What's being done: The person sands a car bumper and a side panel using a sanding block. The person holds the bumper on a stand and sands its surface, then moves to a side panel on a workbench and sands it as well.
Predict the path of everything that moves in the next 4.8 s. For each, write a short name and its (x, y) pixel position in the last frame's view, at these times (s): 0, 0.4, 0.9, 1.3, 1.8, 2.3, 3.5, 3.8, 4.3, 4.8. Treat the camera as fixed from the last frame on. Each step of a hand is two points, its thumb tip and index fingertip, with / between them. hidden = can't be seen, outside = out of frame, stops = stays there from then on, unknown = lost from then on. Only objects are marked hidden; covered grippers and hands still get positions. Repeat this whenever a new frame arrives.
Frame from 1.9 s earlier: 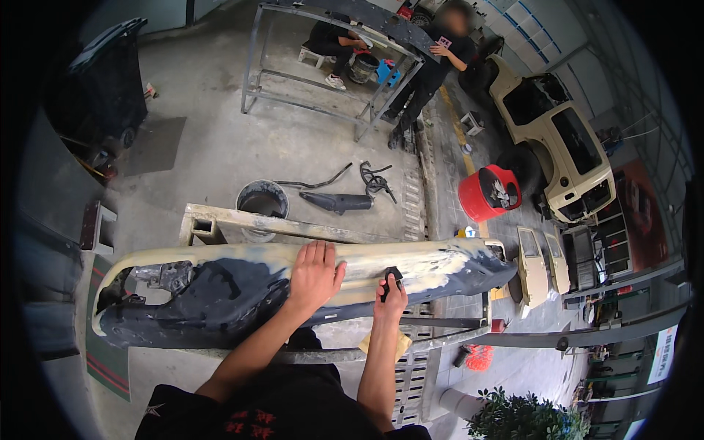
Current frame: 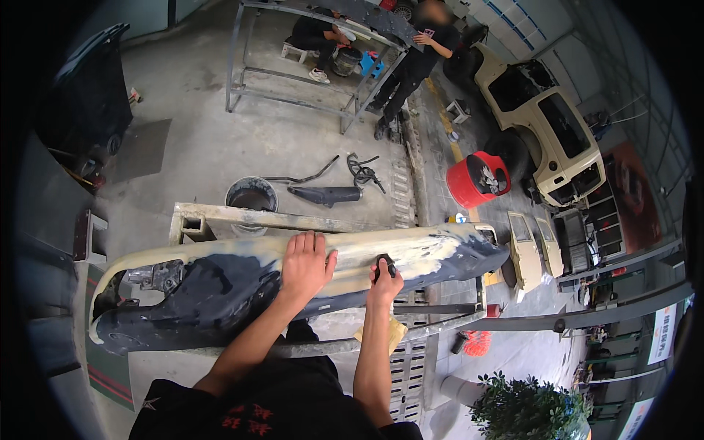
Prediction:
black sandpaper-wrapped sanding block: (384, 266) (383, 267) (379, 279) (388, 285) (383, 290) (368, 272) (372, 274) (377, 271) stops
left hand: (334, 253)/(319, 236) (334, 253)/(319, 237) (333, 253)/(318, 236) (331, 253)/(317, 235) (326, 252)/(315, 234) (319, 251)/(309, 233) (323, 252)/(313, 235) (327, 254)/(316, 236) stops
right hand: (382, 259)/(383, 261) (381, 261)/(382, 263) (376, 278)/(377, 280) (392, 284)/(397, 274) (379, 288)/(387, 285) (358, 280)/(373, 269) (374, 266)/(368, 262) (381, 260)/(381, 258) stops

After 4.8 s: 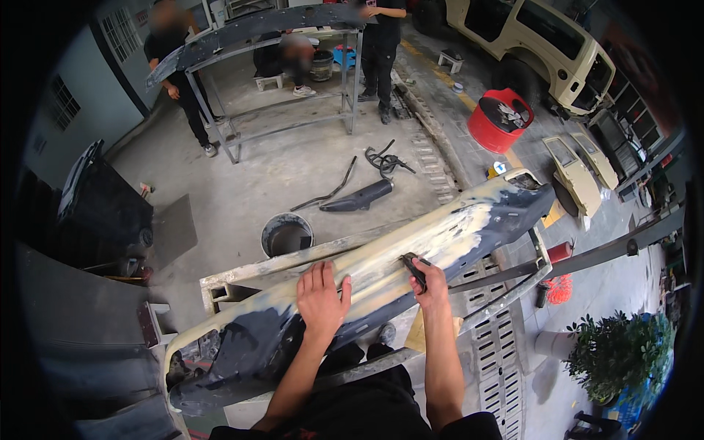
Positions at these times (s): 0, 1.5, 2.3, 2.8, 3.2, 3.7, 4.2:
black sandpaper-wrapped sanding block: (415, 269) (410, 270) (416, 269) (420, 273) (451, 284) (446, 263) (447, 254)
left hand: (346, 278)/(330, 263) (347, 280)/(328, 264) (348, 278)/(329, 262) (344, 278)/(327, 262) (341, 279)/(326, 263) (329, 269)/(313, 263) (329, 265)/(317, 264)
right hand: (414, 259)/(414, 256) (412, 258)/(416, 256) (415, 254)/(415, 254) (424, 259)/(422, 257) (461, 268)/(459, 266) (449, 241)/(447, 238) (442, 233)/(439, 237)

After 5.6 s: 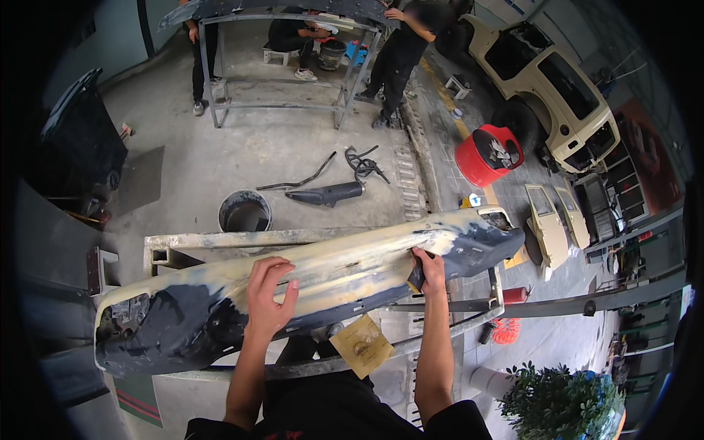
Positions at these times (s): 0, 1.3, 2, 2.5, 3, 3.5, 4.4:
black sandpaper-wrapped sanding block: (417, 274) (412, 273) (404, 270) (406, 265) (417, 268) (404, 267) (413, 270)
left hand: (297, 281)/(291, 269) (310, 267)/(298, 251) (313, 267)/(300, 251) outside unknown

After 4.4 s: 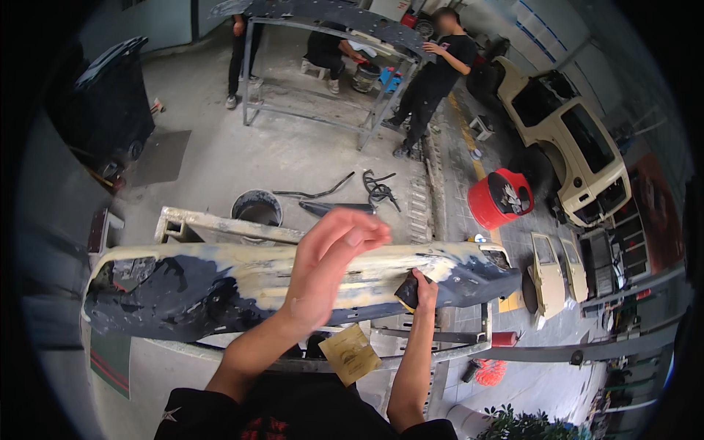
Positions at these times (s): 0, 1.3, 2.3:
left hand: (362, 239)/(372, 231) (475, 355)/(491, 327) (320, 259)/(313, 244)

